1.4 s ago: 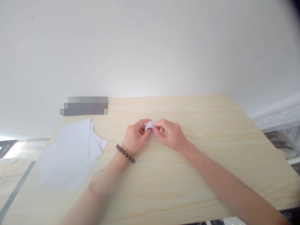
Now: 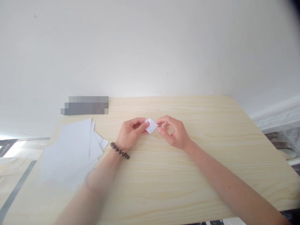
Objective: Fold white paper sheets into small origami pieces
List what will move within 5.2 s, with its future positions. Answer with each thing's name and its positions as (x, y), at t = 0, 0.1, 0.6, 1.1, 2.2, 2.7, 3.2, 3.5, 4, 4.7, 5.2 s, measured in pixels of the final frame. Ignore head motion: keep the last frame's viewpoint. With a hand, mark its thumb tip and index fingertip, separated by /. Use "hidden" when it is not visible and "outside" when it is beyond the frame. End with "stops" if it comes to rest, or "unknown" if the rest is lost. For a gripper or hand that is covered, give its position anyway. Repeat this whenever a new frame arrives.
left hand: (150, 124)/(152, 124) (153, 127)/(154, 127) (153, 125)/(153, 128) (157, 130)/(155, 132) (155, 131)/(151, 135) (152, 126)/(151, 126) (152, 128)/(151, 128) (151, 127)/(151, 128) (154, 129)/(151, 130) (155, 129)/(152, 128) (152, 126)/(153, 126)
right hand: (159, 130)/(155, 124) (158, 129)/(156, 123) (157, 126)/(155, 127) (158, 125)/(157, 125) (157, 127)/(158, 128) (155, 128)/(155, 129) (156, 130)/(155, 130) (156, 128)/(154, 130) (156, 127)/(155, 128) (158, 125)/(157, 125) (158, 127)/(155, 130)

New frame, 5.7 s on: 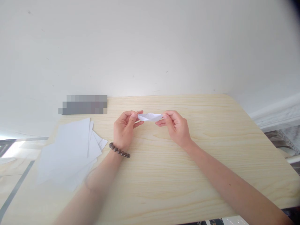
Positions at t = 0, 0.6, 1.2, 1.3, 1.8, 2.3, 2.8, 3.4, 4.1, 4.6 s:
white origami paper boat: (150, 117) (153, 122) (152, 122) (152, 122) (152, 122) (156, 124) (152, 127) (151, 126) (151, 123) (152, 122)
left hand: (138, 114)/(139, 115) (153, 131)/(153, 126) (150, 127)/(149, 126) (150, 127)/(148, 125) (150, 123)/(147, 118) (151, 130)/(155, 128) (150, 130)/(152, 128) (149, 128)/(151, 127) (144, 122)/(146, 122) (146, 123)/(147, 123)
right hand: (165, 117)/(162, 117) (165, 119)/(160, 117) (156, 129)/(156, 128) (157, 127)/(156, 127) (158, 122)/(158, 121) (160, 122)/(159, 123) (158, 130)/(154, 128) (159, 127)/(154, 128) (159, 124)/(155, 124) (161, 122)/(157, 122)

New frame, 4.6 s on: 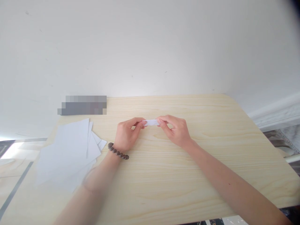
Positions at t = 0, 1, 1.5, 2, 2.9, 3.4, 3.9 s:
left hand: (145, 123)/(146, 123) (148, 128)/(151, 126) (144, 124)/(146, 122) (149, 129)/(148, 123) (150, 129)/(150, 130) (147, 125)/(146, 125) (148, 127)/(147, 126)
right hand: (161, 122)/(156, 122) (156, 128)/(152, 128) (160, 123)/(155, 121) (158, 127)/(156, 120) (156, 129)/(154, 130) (157, 125)/(157, 127) (159, 125)/(157, 123)

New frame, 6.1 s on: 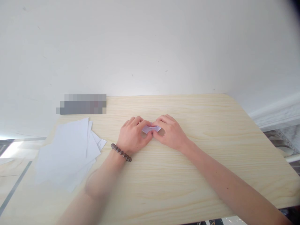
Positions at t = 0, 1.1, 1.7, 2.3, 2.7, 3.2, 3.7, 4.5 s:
white origami paper boat: (152, 129) (151, 124) (151, 121) (151, 123) (150, 119) (151, 123) stops
left hand: (151, 131)/(151, 127) (145, 126)/(147, 125) (141, 124)/(148, 122) (145, 127)/(151, 124) (141, 123)/(140, 117) (145, 123)/(144, 122) stops
right hand: (156, 131)/(152, 128) (160, 126)/(157, 127) (162, 123)/(156, 123) (161, 124)/(154, 123) (163, 121)/(159, 117) (162, 122)/(156, 120) (160, 123)/(157, 120) (161, 122)/(158, 116)

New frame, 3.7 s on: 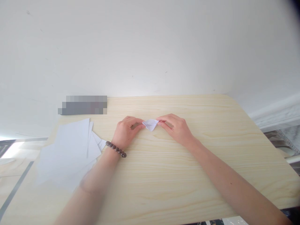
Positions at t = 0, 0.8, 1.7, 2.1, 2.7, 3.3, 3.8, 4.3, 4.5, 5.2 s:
left hand: (145, 126)/(144, 123) (143, 124)/(143, 122) (144, 125)/(148, 121) (147, 130)/(148, 123) (148, 131)/(149, 127) (147, 130)/(148, 125) (149, 133)/(149, 128) (148, 132)/(149, 127) (147, 130)/(147, 123) (144, 124)/(145, 124)
right hand: (160, 124)/(157, 121) (161, 122)/(158, 117) (161, 122)/(159, 124) (159, 126)/(156, 126) (158, 128)/(156, 129) (161, 124)/(159, 124) (154, 132)/(151, 127) (153, 131)/(152, 127) (159, 127)/(157, 121) (161, 123)/(157, 122)

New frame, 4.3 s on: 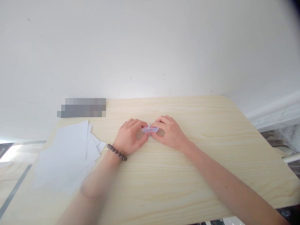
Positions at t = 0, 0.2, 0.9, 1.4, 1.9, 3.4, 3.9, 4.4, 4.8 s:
white origami paper boat: (150, 129) (150, 127) (150, 126) (150, 126) (150, 122) hidden (220, 104) stops
left hand: (147, 133)/(148, 129) (146, 131)/(145, 125) (142, 126)/(143, 126) (141, 124)/(141, 126) (141, 124)/(140, 123) unknown
right hand: (152, 133)/(151, 129) (158, 129)/(155, 123) (159, 124)/(155, 124) (158, 123)/(155, 125) (161, 118)/(159, 118) unknown

